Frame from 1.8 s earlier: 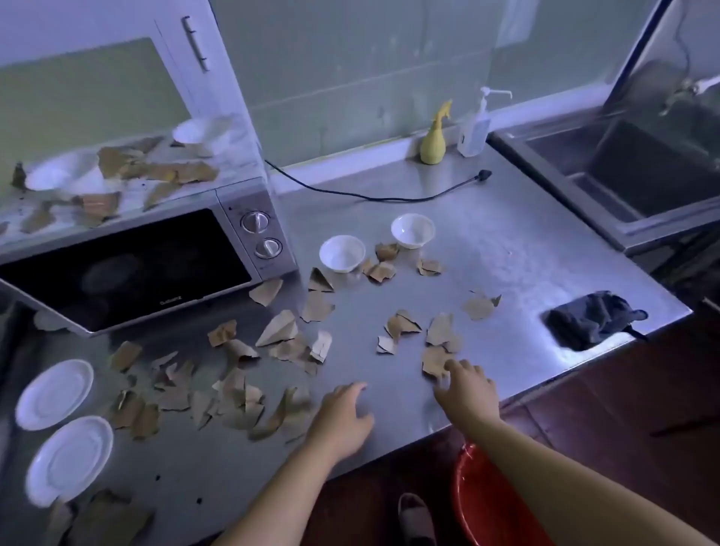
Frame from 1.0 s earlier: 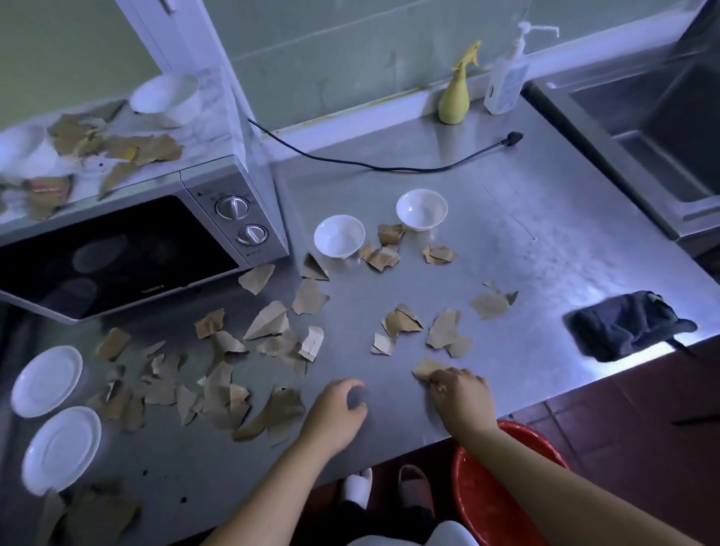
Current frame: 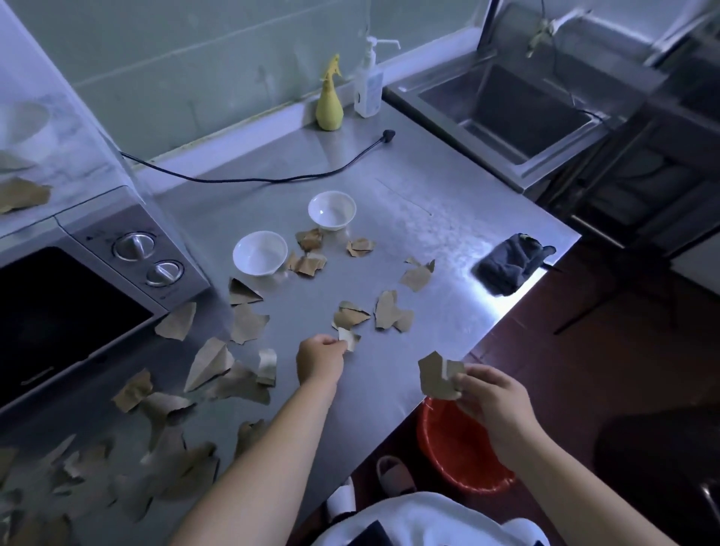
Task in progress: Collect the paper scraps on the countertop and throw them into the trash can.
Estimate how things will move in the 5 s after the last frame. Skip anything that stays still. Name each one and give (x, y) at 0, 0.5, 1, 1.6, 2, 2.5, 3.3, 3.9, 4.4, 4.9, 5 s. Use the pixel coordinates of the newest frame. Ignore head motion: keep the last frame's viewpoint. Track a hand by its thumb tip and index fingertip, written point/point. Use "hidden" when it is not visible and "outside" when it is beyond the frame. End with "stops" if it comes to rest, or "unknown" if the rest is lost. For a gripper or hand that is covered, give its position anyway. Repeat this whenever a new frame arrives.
bunch of brown paper scraps: (440, 376) (402, 375) (373, 402) (373, 418) (405, 372) (453, 342) (392, 322) (342, 345) (330, 369) (320, 383) (316, 386)
small pale paper scrap: (347, 339) (391, 374) hidden hidden hidden hidden hidden hidden hidden hidden hidden
folded brown paper scrap: (350, 315) (350, 315) (350, 315) (350, 315) (350, 315) (355, 317) (376, 327) hidden hidden hidden hidden
left hand: (343, 344)/(342, 345) (390, 381)/(382, 376) (370, 393)/(358, 367) (376, 411)/(373, 400) (348, 352)/(347, 353) (356, 320)/(348, 310) (370, 331)/(365, 323) (336, 352)/(316, 340) (323, 377)/(319, 362) (316, 391)/(309, 379) (312, 396)/(306, 382)
right hand: (454, 381)/(453, 372) (418, 370)/(414, 361) (390, 389)/(381, 380) (382, 417)/(379, 404) (416, 377)/(411, 364) (461, 351)/(456, 337) (404, 327)/(404, 318) (358, 346)/(353, 338) (395, 326)/(390, 323) (389, 319)/(386, 316) (389, 319)/(387, 319)

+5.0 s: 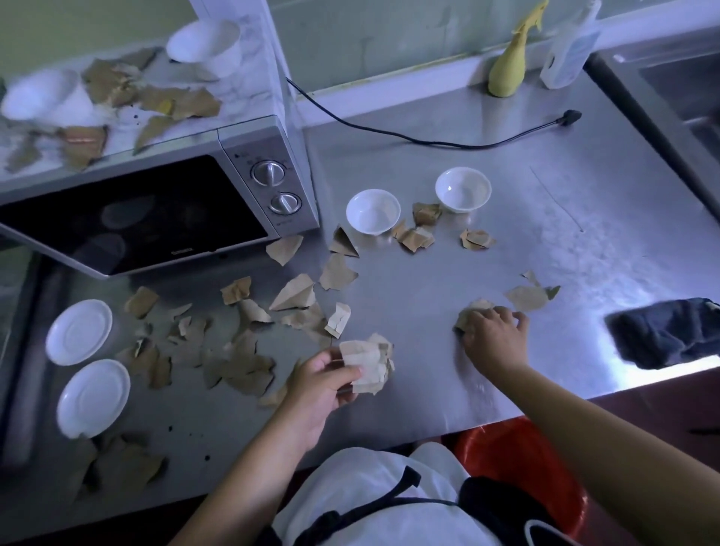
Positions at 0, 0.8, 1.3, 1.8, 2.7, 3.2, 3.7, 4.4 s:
bunch of brown paper scraps: (367, 364) (369, 359) (393, 407) (382, 424) (394, 422) (448, 404) (472, 376) (399, 361)
tan paper scrap: (471, 314) (442, 332) (412, 399) hidden hidden hidden hidden hidden
white paper strip: (338, 320) (338, 320) (338, 320) (338, 320) (338, 320) (338, 321) (341, 320) (370, 338)
left hand: (361, 370)/(360, 354) (359, 363)/(364, 349) (381, 409)/(392, 384) (362, 429)/(378, 400) (380, 413)/(387, 405) (335, 324)/(324, 322) (338, 332)/(334, 331) (362, 344)/(365, 338)
right hand: (471, 329)/(469, 328) (455, 350)/(454, 345) (414, 411)/(420, 418) (384, 432)/(398, 421) (408, 429)/(413, 422) (459, 414)/(467, 404) (483, 382)/(490, 373) (410, 358)/(413, 351)

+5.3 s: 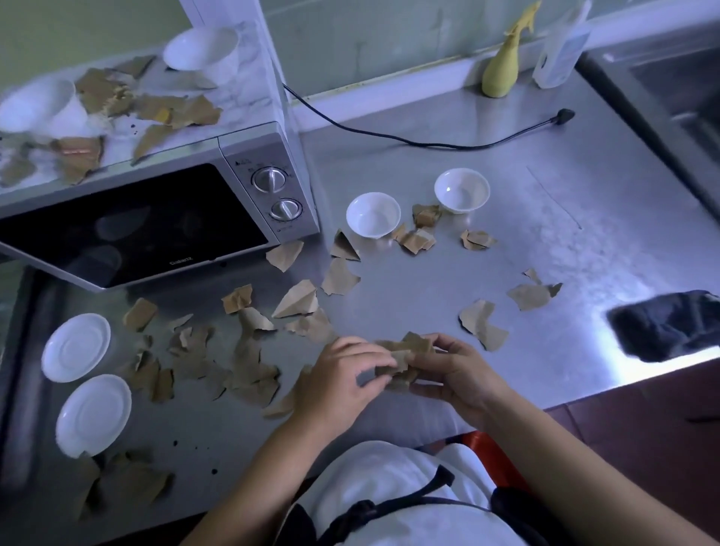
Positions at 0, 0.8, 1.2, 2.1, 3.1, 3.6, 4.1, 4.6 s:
bunch of brown paper scraps: (405, 359) (550, 422) (589, 418) (472, 381) (272, 469) (243, 474) (212, 488) (226, 465)
tan paper scrap: (476, 316) (475, 317) (488, 319) (457, 367) hidden hidden hidden hidden
creased tan paper scrap: (316, 389) (316, 389) (316, 389) (316, 389) (316, 389) (316, 389) (310, 398) (307, 428)
left hand: (387, 375)/(395, 361) (475, 324)/(451, 309) (474, 320)/(473, 317) (449, 384)/(448, 377) (262, 472)/(263, 445) (235, 477)/(234, 459) (203, 493)/(199, 478) (218, 465)/(215, 444)
right hand: (405, 357)/(413, 349) (555, 428)/(562, 409) (600, 422)/(599, 404) (475, 379)/(471, 367) (293, 471)/(278, 455) (309, 420)/(311, 410) (318, 380)/(317, 378) (319, 442)/(321, 441)

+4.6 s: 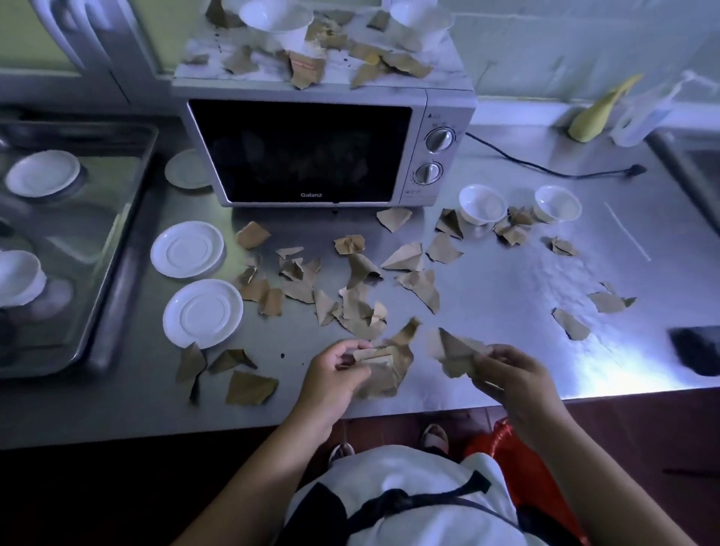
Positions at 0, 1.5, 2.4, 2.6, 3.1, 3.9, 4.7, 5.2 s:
bunch of brown paper scraps: (380, 369) (553, 364) (683, 407) (695, 418) (693, 413) (675, 379) (667, 379) outside
small tan paper scrap: (571, 324) (571, 324) (571, 330) (563, 332) (583, 339) (652, 370) hidden hidden
left hand: (369, 369)/(373, 348) (539, 364)/(549, 347) (585, 332)/(578, 320) (577, 330)/(572, 318) (591, 335)/(595, 328) (668, 359)/(673, 352) (646, 368)/(653, 357) (611, 327)/(602, 320)
right hand: (472, 365)/(476, 363) (557, 367)/(573, 355) (690, 417)/(702, 402) (702, 427)/(716, 414) (702, 425)/(711, 411) (668, 386)/(673, 370) (690, 384)/(681, 371) outside

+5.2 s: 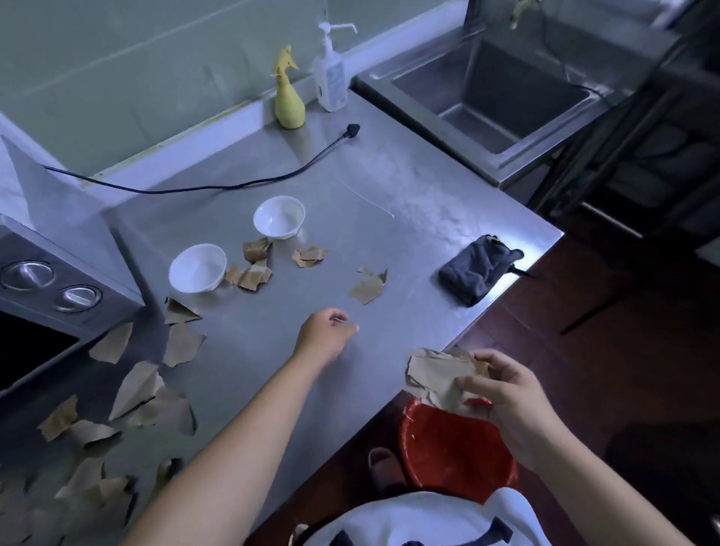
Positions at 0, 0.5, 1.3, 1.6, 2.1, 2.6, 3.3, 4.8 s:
bunch of brown paper scraps: (444, 381) (501, 378) (400, 362) (351, 387) (299, 396) (285, 410) (301, 400) (386, 305)
jagged tan paper scrap: (368, 288) (378, 282) (394, 360) hidden hidden hidden hidden hidden
tiny paper scrap: (364, 271) (364, 271) (364, 271) (364, 271) (364, 271) (369, 266) (382, 303) hidden
left hand: (355, 325)/(348, 321) (373, 296)/(365, 286) (383, 361)/(372, 364) (343, 386)/(316, 366) (293, 400)/(284, 386) (278, 414)/(272, 398) (294, 409)/(287, 395) (309, 277)/(300, 275)
right hand: (454, 386)/(458, 365) (511, 386)/(520, 364) (415, 368)/(400, 344) (373, 384)/(356, 368) (384, 290)/(383, 282) (375, 266)/(374, 266) (385, 303)/(389, 303) (393, 307)/(393, 293)

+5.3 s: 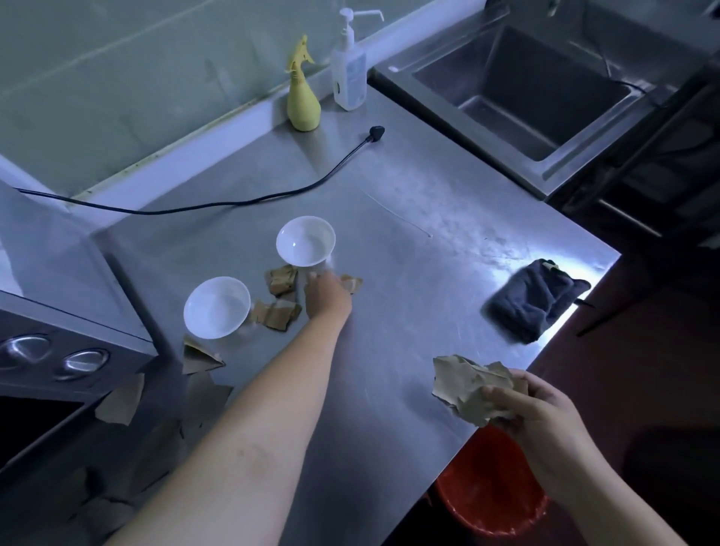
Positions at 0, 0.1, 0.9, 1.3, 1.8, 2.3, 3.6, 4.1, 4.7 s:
bunch of brown paper scraps: (476, 388) (480, 387) (415, 429) (382, 458) (408, 425) (434, 386) (454, 387) (454, 396) (486, 457)
small brown paper scrap: (349, 284) (351, 283) (404, 417) (381, 447) hidden hidden hidden hidden hidden
crumpled brown paper scraps: (278, 304) (278, 304) (278, 304) (278, 304) (278, 304) (284, 282) (282, 292) (312, 336) (443, 429)
left hand: (338, 282)/(335, 284) (335, 291)/(342, 290) (394, 440)/(389, 447) (357, 470)/(355, 486) (386, 429)/(381, 416) (280, 318)/(300, 295) (269, 288)/(280, 277) (309, 331)/(304, 328) (467, 437)/(448, 429)
right hand: (485, 396)/(482, 380) (483, 394)/(483, 378) (409, 432)/(406, 413) (389, 496)/(369, 446) (408, 429)/(405, 411) (442, 393)/(442, 375) (464, 395)/(461, 377) (461, 405)/(460, 384) (507, 472)/(504, 442)

